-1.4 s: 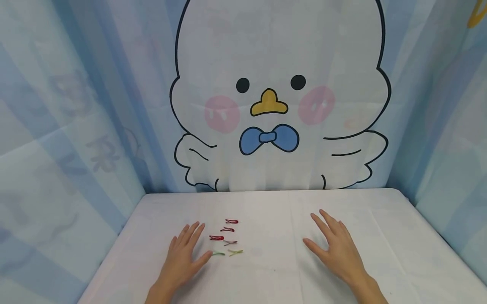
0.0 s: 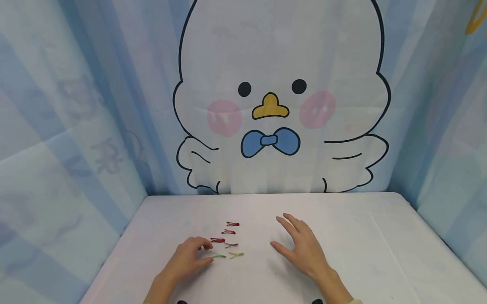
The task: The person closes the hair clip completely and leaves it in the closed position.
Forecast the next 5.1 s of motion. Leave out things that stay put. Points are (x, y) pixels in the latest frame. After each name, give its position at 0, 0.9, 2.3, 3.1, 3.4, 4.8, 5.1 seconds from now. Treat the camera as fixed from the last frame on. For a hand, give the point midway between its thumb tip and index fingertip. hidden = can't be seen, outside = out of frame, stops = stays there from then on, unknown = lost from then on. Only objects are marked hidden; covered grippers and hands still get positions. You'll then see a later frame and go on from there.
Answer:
green hair clip: (219, 256) (219, 256) (238, 255) (250, 246) (256, 245) (269, 242) (269, 242)
left hand: (215, 253) (214, 256) (233, 252) (244, 244) (249, 243) (265, 239) (267, 241)

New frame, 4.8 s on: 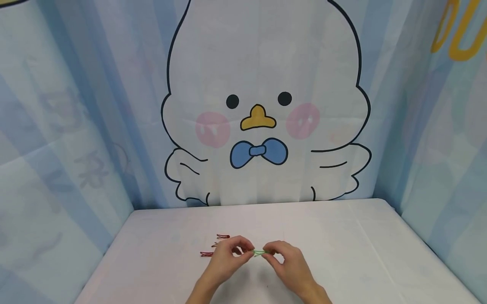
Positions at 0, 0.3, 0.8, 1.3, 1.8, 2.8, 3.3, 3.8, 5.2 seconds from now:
green hair clip: (259, 253) (260, 252) (262, 250) (265, 250) (266, 248) (279, 234) (283, 230) (287, 227) (292, 234)
left hand: (255, 249) (257, 251) (258, 248) (258, 247) (259, 245) (224, 237) (210, 240) (204, 246) (205, 250)
right hand: (264, 251) (265, 251) (266, 251) (267, 250) (271, 247) (284, 235) (287, 232) (290, 228) (295, 234)

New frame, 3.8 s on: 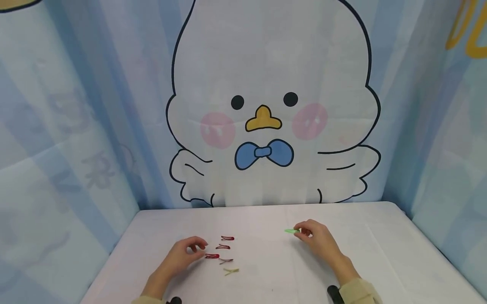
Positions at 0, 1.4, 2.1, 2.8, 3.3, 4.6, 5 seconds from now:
green hair clip: (292, 231) (297, 238) stops
red hair clip: (212, 256) (212, 256) (223, 248) (238, 246) (250, 242) (269, 247) (270, 250)
left hand: (208, 248) (209, 252) (220, 246) (234, 242) (245, 238) (264, 242) (266, 246)
right hand: (295, 231) (300, 237) (304, 229) (299, 223) (291, 228) (274, 245) (275, 247)

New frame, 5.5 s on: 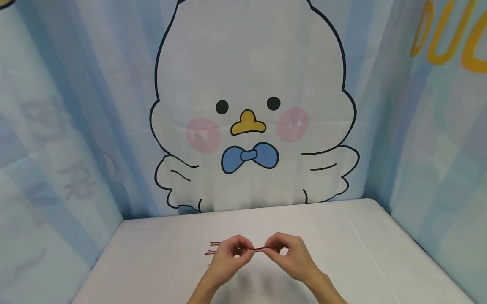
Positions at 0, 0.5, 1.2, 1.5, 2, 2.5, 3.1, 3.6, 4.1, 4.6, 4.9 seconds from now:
red hair clip: (258, 249) (258, 246) (260, 245) (261, 245) (267, 240) (273, 235) (275, 235) (280, 236) (281, 238) (285, 237) (286, 243)
left hand: (256, 247) (254, 245) (255, 242) (256, 243) (235, 243) (227, 245) (218, 252) (215, 260) (214, 265) (217, 270) (216, 272)
right hand: (266, 247) (265, 245) (264, 244) (266, 245) (271, 240) (277, 235) (280, 236) (283, 237) (285, 238) (288, 237) (289, 244)

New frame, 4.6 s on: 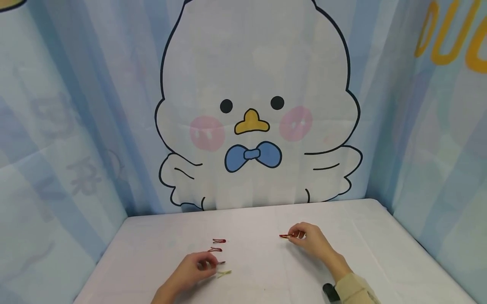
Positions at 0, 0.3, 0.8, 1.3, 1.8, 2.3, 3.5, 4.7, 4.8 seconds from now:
red hair clip: (288, 236) (288, 242) (288, 245) stops
yellow hair clip: (224, 273) (224, 273) (224, 273) (224, 272) (223, 267) (233, 263) (259, 251) (264, 252) (264, 252)
left hand: (220, 267) (219, 269) (220, 271) (220, 271) (218, 267) (230, 260) (254, 246) (261, 249) (260, 248)
right hand: (290, 236) (291, 242) (292, 245) (292, 246) (293, 245) (293, 242) (273, 246) (270, 250) (270, 250)

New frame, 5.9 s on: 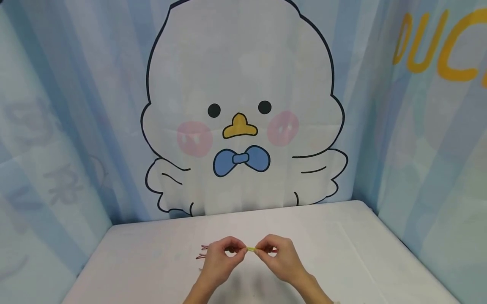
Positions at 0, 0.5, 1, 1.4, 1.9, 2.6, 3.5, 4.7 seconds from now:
yellow hair clip: (251, 249) (252, 246) (254, 246) (259, 244) (269, 242) (278, 244) (279, 255) (279, 258)
left hand: (247, 246) (248, 244) (247, 244) (228, 245) (214, 251) (206, 259) (205, 266) (203, 266)
right hand: (257, 249) (258, 245) (256, 246) (264, 244) (273, 242) (279, 243) (283, 255) (283, 256)

